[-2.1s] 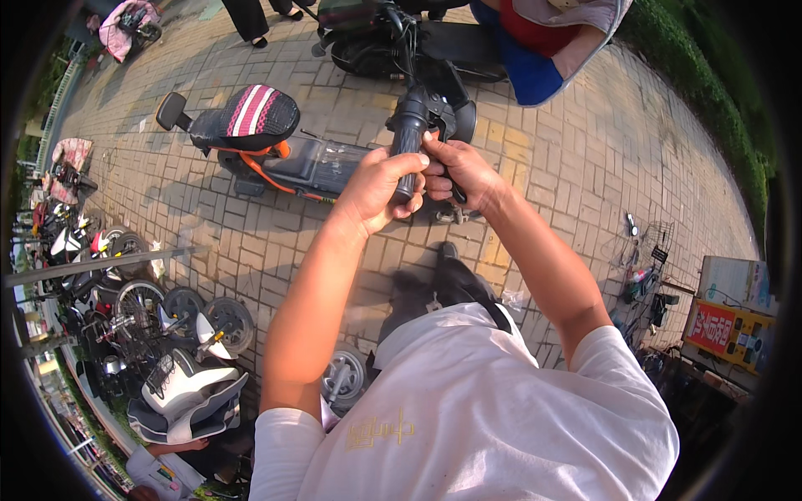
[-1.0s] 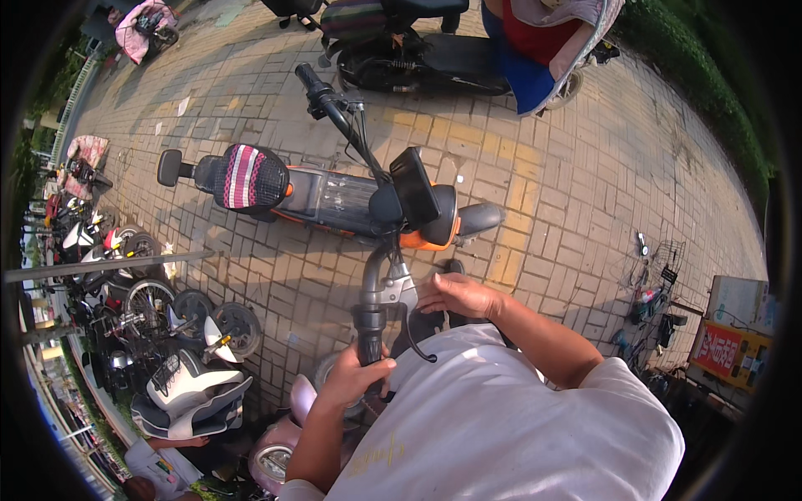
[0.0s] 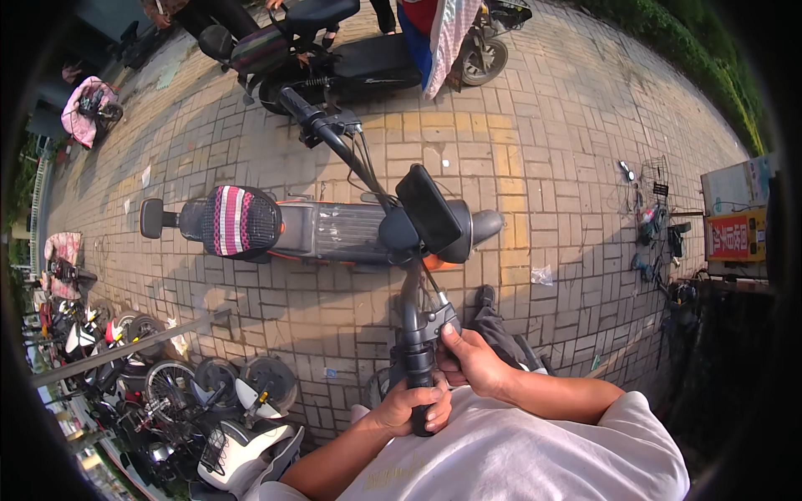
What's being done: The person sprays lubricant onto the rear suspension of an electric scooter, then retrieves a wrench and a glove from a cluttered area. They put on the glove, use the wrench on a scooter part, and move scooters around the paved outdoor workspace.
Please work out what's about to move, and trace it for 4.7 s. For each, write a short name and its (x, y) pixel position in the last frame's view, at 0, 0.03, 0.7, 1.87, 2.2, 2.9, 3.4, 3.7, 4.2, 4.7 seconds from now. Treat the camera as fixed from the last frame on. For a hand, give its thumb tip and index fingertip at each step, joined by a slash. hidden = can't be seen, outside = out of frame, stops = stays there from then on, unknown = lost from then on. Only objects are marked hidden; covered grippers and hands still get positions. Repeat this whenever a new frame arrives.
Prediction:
orange electric scooter with pink striped seat: (326, 232) (330, 234) (344, 253) (339, 235) (342, 227) (328, 200) (322, 186) (307, 208) (300, 229) (291, 242)
left hand: (439, 390)/(434, 397) (439, 395)/(436, 402) (408, 416)/(410, 420) (378, 434)/(355, 449) (393, 437)/(373, 449) (393, 340)/(392, 368) (470, 272)/(470, 299) (457, 319)/(476, 356) (418, 404)/(452, 432) (429, 407)/(441, 447)
right hand: (447, 322)/(454, 354) (446, 326)/(454, 358) (422, 378)/(428, 400) (577, 143)/(575, 147) (550, 120)/(551, 124) (429, 48)/(433, 54) (404, 54)/(409, 58) (337, 102)/(330, 106) (334, 160)/(327, 178) (329, 214)/(321, 229)

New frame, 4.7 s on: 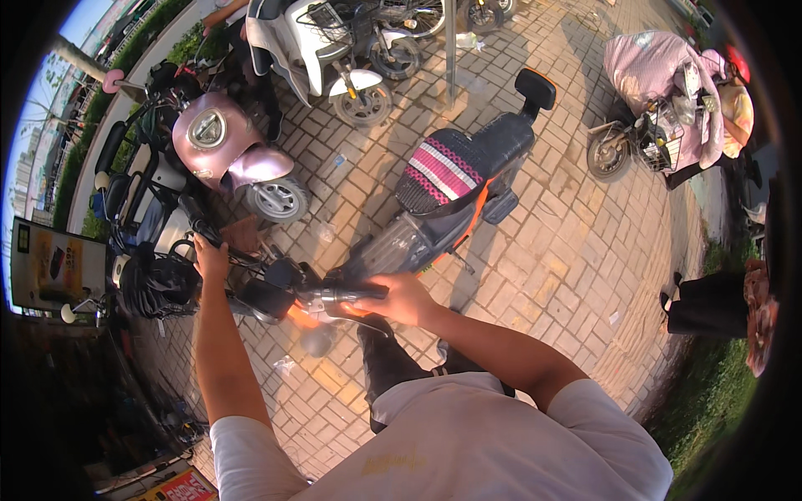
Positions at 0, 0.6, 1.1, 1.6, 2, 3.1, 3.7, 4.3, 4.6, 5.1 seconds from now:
orange electric scooter with pink striped seat: (407, 238) (385, 257) (372, 272) (369, 278) (360, 268) (406, 266) (400, 252) (383, 270) (398, 276) (443, 277)
left hand: (224, 244)/(195, 231) (225, 230)/(202, 220) (225, 229)/(208, 218) (229, 229)/(208, 213) (229, 231)/(212, 214) (348, 477)/(354, 474) (286, 458)/(290, 456) (276, 417)/(276, 416) (276, 383)/(279, 378) (405, 332)/(425, 326)
right hand: (362, 305)/(368, 285) (367, 293)/(375, 276) (369, 294)/(378, 277) (377, 298)/(388, 283) (390, 299)/(397, 285) (448, 296)/(455, 288) (454, 304)/(460, 298) (429, 317)/(438, 306) (426, 314)/(432, 296) (483, 393)/(491, 382)

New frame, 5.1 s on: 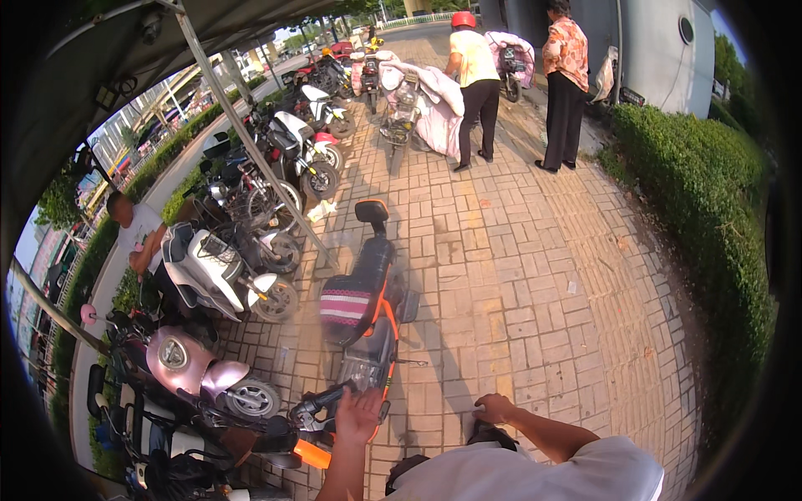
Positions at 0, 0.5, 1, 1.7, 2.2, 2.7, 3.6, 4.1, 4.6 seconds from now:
orange electric scooter with pink striped seat: (363, 357) (374, 339) (362, 331) (344, 350) (332, 345) (338, 379) (347, 489) outside outside
left hand: (344, 390)/(363, 387) (332, 389)/(339, 395) (345, 411)/(346, 412) (346, 429)/(348, 439) (358, 434)/(356, 445) (349, 477)/(351, 491) outside outside outside
right hand: (472, 415)/(474, 404) (554, 381)/(559, 381) (534, 273)/(536, 276) (396, 220)/(398, 212) (381, 222)/(385, 214) (373, 245)/(376, 240) (369, 307)/(372, 301) (350, 348)/(354, 341) (342, 382)/(346, 374)

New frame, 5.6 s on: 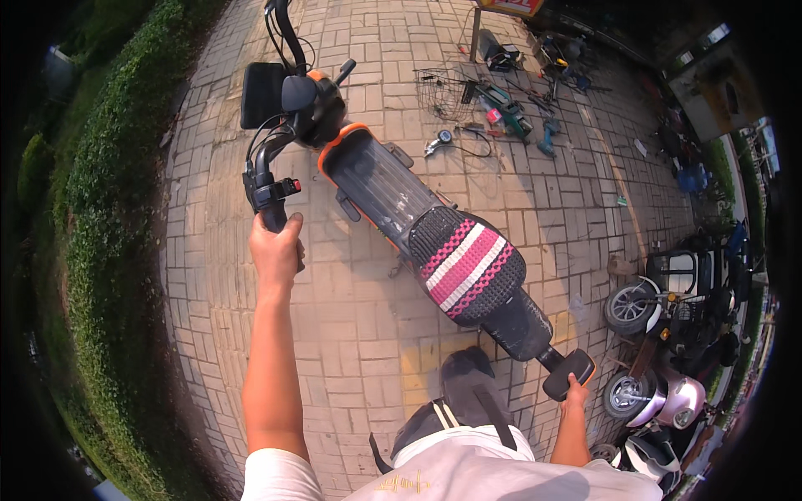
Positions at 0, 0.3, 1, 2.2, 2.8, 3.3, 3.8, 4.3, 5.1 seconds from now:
orange electric scooter with pink striped seat: (414, 219) (322, 202) (226, 228) (315, 221) (447, 211) (515, 203) (568, 190) (579, 181) (556, 192)
left hand: (295, 217)/(283, 217) (201, 209)/(198, 217) (114, 305)/(112, 298) (107, 336)/(106, 322) (234, 407)/(219, 395) (395, 441)/(357, 428) (599, 334)/(594, 341) (610, 290)/(611, 297) (598, 295)/(599, 302)
right hand: (572, 373)/(574, 374) (537, 312)/(543, 314) (420, 196)/(452, 200) (536, 180)/(561, 183) (603, 153)/(616, 154) (632, 145)/(640, 145) (644, 134)/(650, 132) (651, 134)/(656, 133) (644, 145)/(642, 153)

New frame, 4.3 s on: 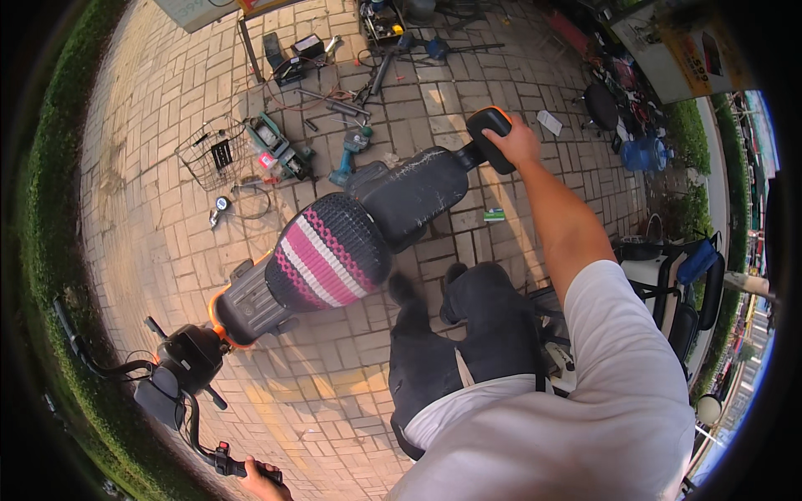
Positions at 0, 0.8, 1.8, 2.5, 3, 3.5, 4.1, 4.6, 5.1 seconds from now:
orange electric scooter with pink striped seat: (291, 278) (290, 278) (324, 236) (344, 230) (399, 249) stops
left hand: (247, 456)/(251, 461) (257, 448)/(257, 454) (261, 407)/(262, 415) (404, 352)/(394, 361) (603, 262)/(601, 263) (627, 225)/(623, 223) (605, 198)/(603, 196) (534, 149)/(528, 150) (555, 118)/(550, 121)
right hand: (485, 131)/(509, 120) (484, 148)/(477, 164) (543, 102)/(538, 112) (519, 83)/(524, 69) (462, 103)/(435, 88) (599, 346)/(584, 363) (640, 383)/(630, 395) (630, 402)/(616, 416) (629, 405)/(615, 417)

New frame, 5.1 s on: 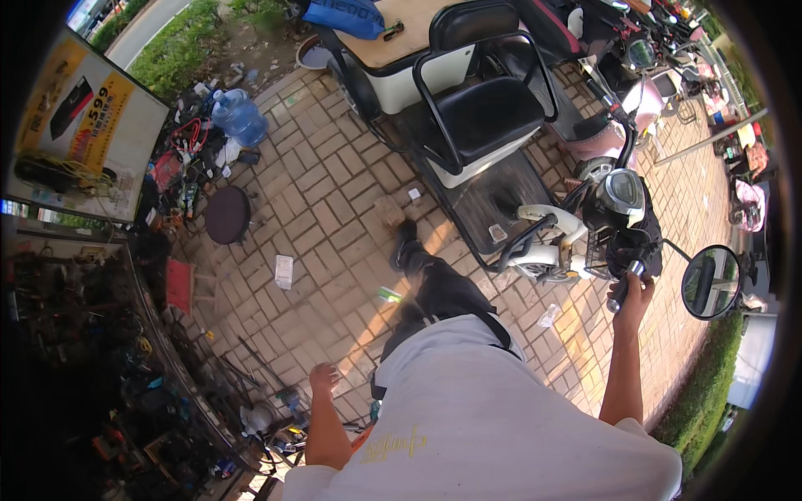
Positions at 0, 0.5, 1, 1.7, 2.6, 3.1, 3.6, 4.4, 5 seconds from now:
blue tote bag with black lettering: (341, 15) (341, 15) (341, 15) (341, 15) (335, 3) outside (101, 231) (78, 418) hidden
bunch of keys with dark strap: (392, 31) (392, 31) (392, 31) (404, 43) outside outside (141, 152) (93, 311) (58, 347)
left hand: (324, 364)/(328, 364) (319, 294)/(319, 295) (264, 201)/(266, 205) (247, 125)/(249, 133) (316, 28)/(320, 32) outside (85, 198)/(86, 194) unknown
right hand: (633, 272)/(640, 271) (627, 292)/(625, 307) (404, 89)/(412, 91) (411, 48)/(413, 46) (317, 8)/(340, 6) outside (129, 141)/(134, 142) (94, 308)/(95, 307) (58, 346)/(59, 343)

